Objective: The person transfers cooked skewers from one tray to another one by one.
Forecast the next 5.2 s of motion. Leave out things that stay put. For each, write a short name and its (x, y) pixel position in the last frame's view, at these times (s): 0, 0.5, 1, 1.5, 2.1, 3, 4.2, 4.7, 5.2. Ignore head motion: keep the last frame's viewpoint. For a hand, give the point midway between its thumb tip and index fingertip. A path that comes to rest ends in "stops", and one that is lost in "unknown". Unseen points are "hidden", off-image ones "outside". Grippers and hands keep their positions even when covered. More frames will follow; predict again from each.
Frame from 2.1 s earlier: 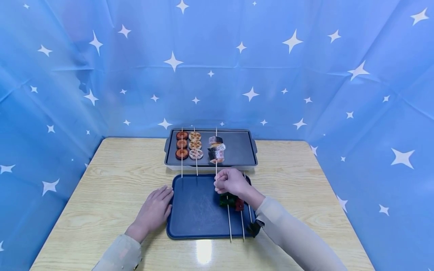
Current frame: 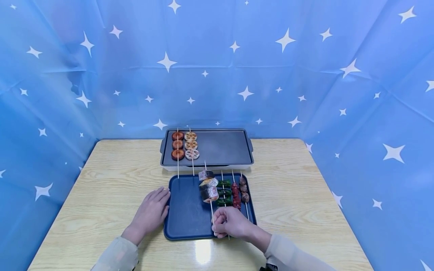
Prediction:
fish chunk skewer: (209, 188) (208, 195) stops
right hand: (218, 228) (220, 236) (218, 238) (215, 233) (215, 232) (244, 191) (256, 198) stops

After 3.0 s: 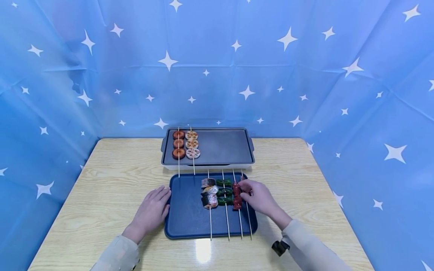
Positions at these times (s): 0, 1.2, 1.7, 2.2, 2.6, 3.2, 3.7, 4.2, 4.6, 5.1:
left hand: (175, 199) (175, 199) (172, 190) (183, 171) (200, 180) (200, 177) (202, 173) (204, 170) (204, 169) (207, 168)
right hand: (244, 191) (256, 198) stops

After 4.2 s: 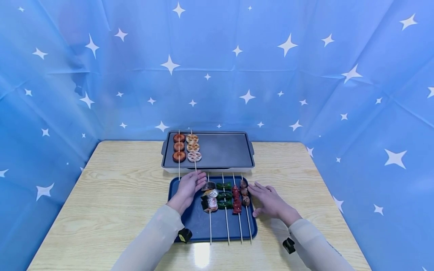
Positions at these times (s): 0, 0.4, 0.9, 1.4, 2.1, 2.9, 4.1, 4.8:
lotus root skewer: (193, 148) (193, 148) (197, 143) (203, 144) (207, 153) (202, 169) (187, 195) (192, 196)
left hand: (204, 173) (205, 172) (208, 171) (212, 173) (210, 186) (201, 204) (177, 232) (191, 232)

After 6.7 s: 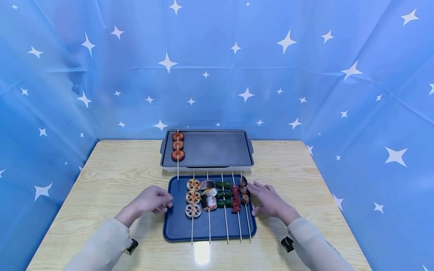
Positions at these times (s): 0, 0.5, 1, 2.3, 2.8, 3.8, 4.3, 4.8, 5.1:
orange-brown round slice skewer: (178, 145) (178, 145) (178, 145) (178, 146) (177, 145) (170, 145) (169, 158) (171, 172) (171, 182)
left hand: (177, 201) (177, 176) (183, 172) (186, 171) (185, 170) (179, 178) (173, 193) (165, 211) (162, 221)

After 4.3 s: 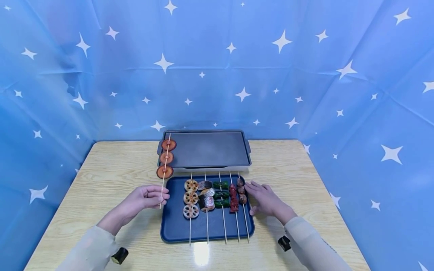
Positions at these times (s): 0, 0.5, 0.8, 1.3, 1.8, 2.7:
orange-brown round slice skewer: (166, 158) (168, 173) (168, 182) (167, 193) (169, 194) (174, 195)
left hand: (170, 194) (162, 212) (159, 222) (155, 232) (162, 232) (177, 231)

